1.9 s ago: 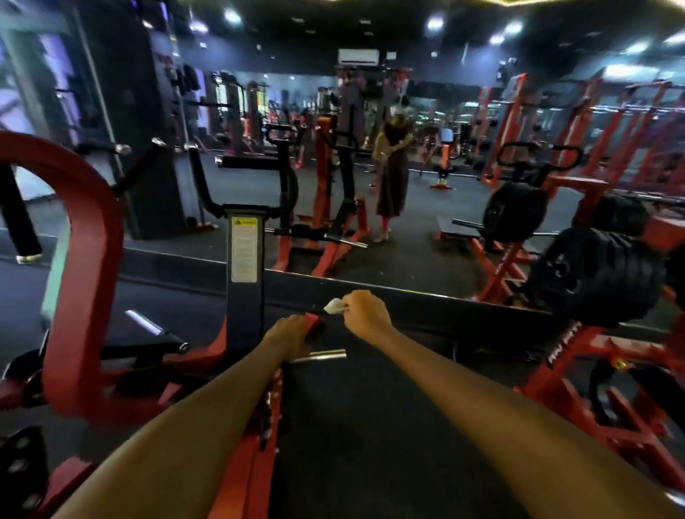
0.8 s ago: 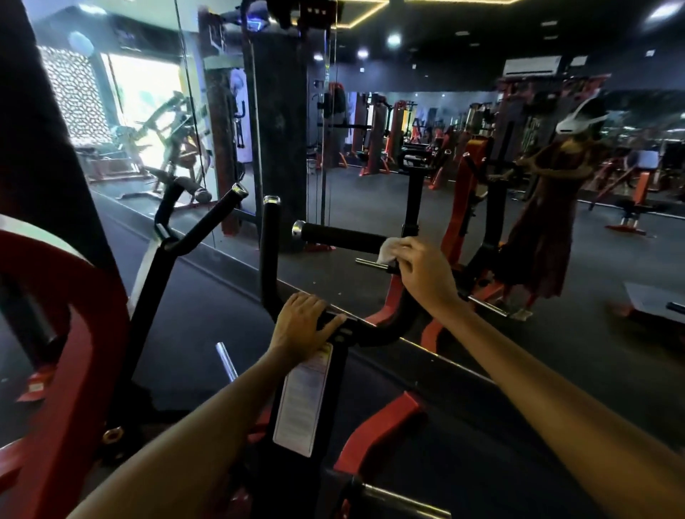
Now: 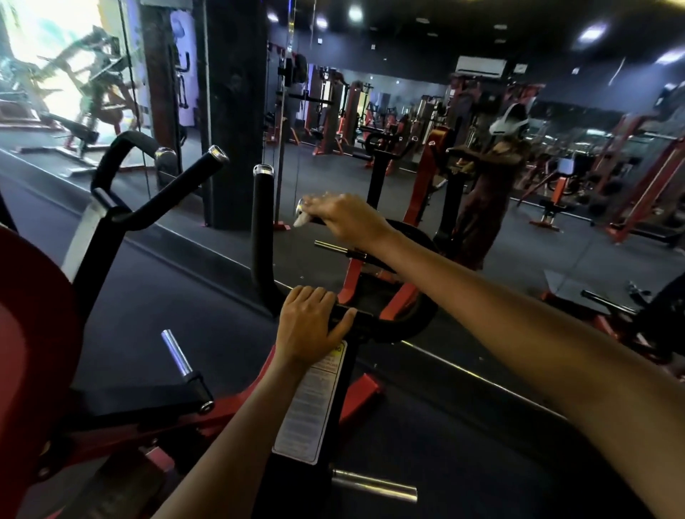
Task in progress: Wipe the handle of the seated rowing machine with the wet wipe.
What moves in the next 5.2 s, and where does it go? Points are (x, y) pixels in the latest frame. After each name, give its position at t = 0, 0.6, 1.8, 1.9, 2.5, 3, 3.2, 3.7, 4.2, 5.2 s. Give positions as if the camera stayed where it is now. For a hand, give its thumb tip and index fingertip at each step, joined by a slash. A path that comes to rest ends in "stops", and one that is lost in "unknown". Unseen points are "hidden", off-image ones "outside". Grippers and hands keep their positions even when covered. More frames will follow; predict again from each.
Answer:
white wet wipe: (303, 217) (302, 211) (426, 269) (417, 269) (373, 248) (315, 231) (347, 239) (414, 259) (424, 288) (377, 315)
left hand: (350, 304)/(330, 311) (350, 304)/(331, 309) (352, 304)/(331, 305) (355, 305)/(333, 301) (367, 330)/(335, 300) (344, 326)/(305, 304) (344, 323)/(307, 304) (347, 322)/(307, 305) (344, 318)/(307, 304) (345, 316)/(305, 296)
right hand: (323, 216)/(303, 208) (330, 207)/(301, 200) (439, 276)/(426, 264) (425, 276)/(414, 269) (370, 247)/(379, 240) (312, 232)/(307, 219) (344, 237)/(338, 230) (417, 254)/(414, 245) (436, 337)/(425, 298) (386, 344)/(380, 304)

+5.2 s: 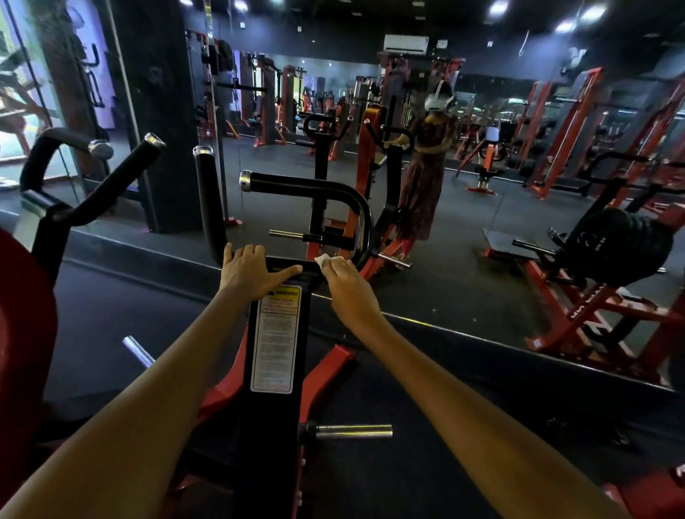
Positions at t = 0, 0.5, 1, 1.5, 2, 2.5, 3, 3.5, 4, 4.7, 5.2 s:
white wet wipe: (323, 261) (351, 252) (331, 262) (357, 251) (367, 233) (377, 234) (377, 218) (323, 186) (363, 245) (354, 192) (288, 181)
left hand: (297, 267)/(261, 259) (299, 266)/(261, 260) (291, 255)/(260, 258) (294, 255)/(290, 269) (293, 253)/(291, 271) (292, 254)/(291, 271) (292, 254)/(290, 269) stops
right hand: (335, 283)/(325, 252) (351, 266)/(347, 255) (332, 274)/(330, 257) (358, 268)/(350, 254) (371, 247)/(372, 232) (375, 242)/(371, 235) (375, 224)/(370, 216) (341, 195)/(331, 182) (354, 261)/(357, 248) (359, 197)/(360, 187) (300, 190)/(289, 179)

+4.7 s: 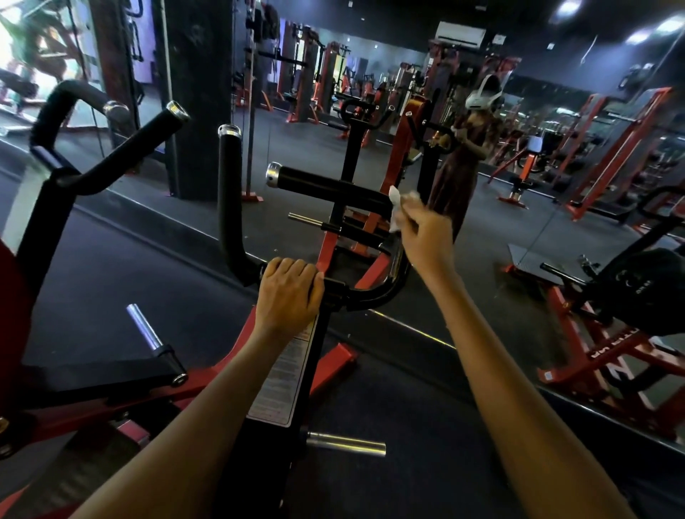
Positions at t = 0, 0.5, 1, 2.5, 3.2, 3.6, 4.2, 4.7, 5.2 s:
white wet wipe: (397, 207) (322, 182) (306, 182) (375, 200) (372, 276) (351, 290) (346, 289) (363, 291) (416, 231)
right hand: (403, 214)/(405, 202) (334, 195)/(324, 180) (332, 197)/(311, 186) (385, 215)/(373, 193) (371, 294)/(368, 285) (372, 306)/(357, 293) (365, 312)/(352, 299) (365, 313)/(361, 304) (419, 243)/(410, 232)

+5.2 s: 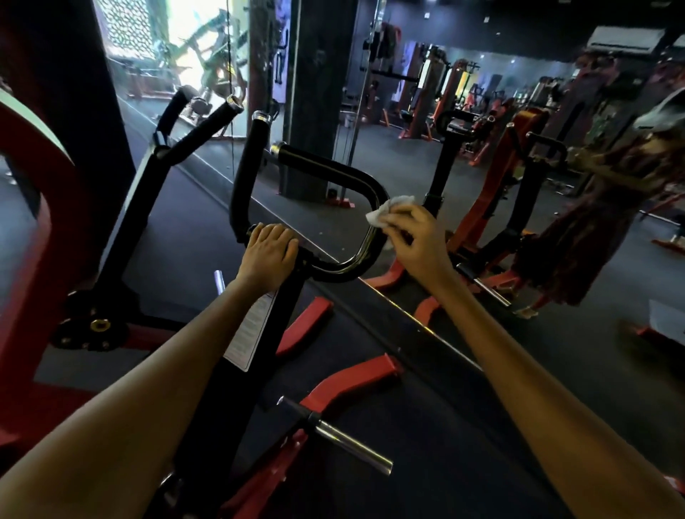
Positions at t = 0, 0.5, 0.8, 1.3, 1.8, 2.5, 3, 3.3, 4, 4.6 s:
white wet wipe: (389, 211) (332, 158) (300, 145) (247, 121) (247, 155) (251, 118) (247, 137) (242, 159) (236, 166) (226, 202)
left hand: (295, 238)/(295, 243) (294, 239)/(298, 243) (297, 246)/(300, 241) (283, 246)/(279, 224) (280, 246)/(274, 225) (278, 242)/(276, 228) (276, 242)/(276, 227) (277, 244)/(276, 228) (301, 298)/(262, 233) (290, 296)/(251, 243)
right hand: (389, 223)/(385, 212) (338, 178)/(334, 172) (298, 156)/(296, 151) (247, 119)/(249, 115) (250, 134)/(248, 136) (262, 117)/(252, 119) (250, 135)/(252, 131) (241, 157)/(244, 158) (241, 159)/(238, 158) (236, 193)/(228, 193)

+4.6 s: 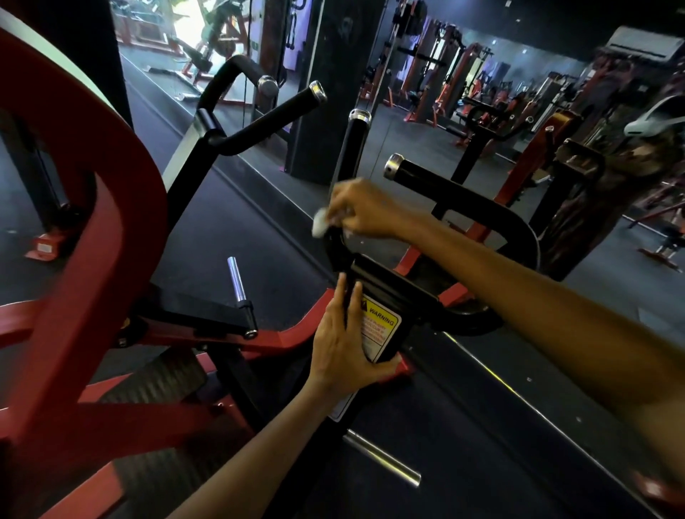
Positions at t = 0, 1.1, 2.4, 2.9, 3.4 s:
white wet wipe: (321, 223) (330, 234) (327, 187) (333, 166) (347, 124)
left hand: (409, 350)/(355, 277) (402, 357)/(345, 281) (367, 278)/(367, 248) stops
right hand: (335, 213)/(323, 211) (348, 238)/(338, 233) (340, 182)/(329, 176) (353, 161)/(336, 162) (359, 128)/(356, 135)

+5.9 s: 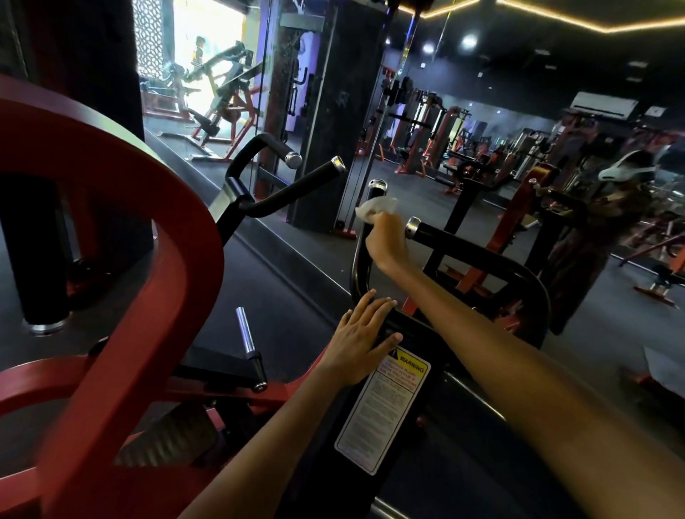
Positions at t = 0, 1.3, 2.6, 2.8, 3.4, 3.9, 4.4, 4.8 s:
white wet wipe: (376, 209) (370, 283) (407, 315) (392, 309) (454, 342) (515, 312) (497, 344) (532, 316)
left hand: (400, 334)/(392, 297) (370, 263)/(356, 249) (371, 286)/(355, 261) (369, 285)/(354, 262) (422, 311)/(402, 319) stops
right hand: (375, 230)/(370, 221) (375, 302)/(364, 293) (410, 322)/(402, 317) (398, 321)/(390, 300) (463, 361)/(450, 330) (552, 354)/(521, 317) (518, 375)/(502, 356) (533, 338)/(534, 333)

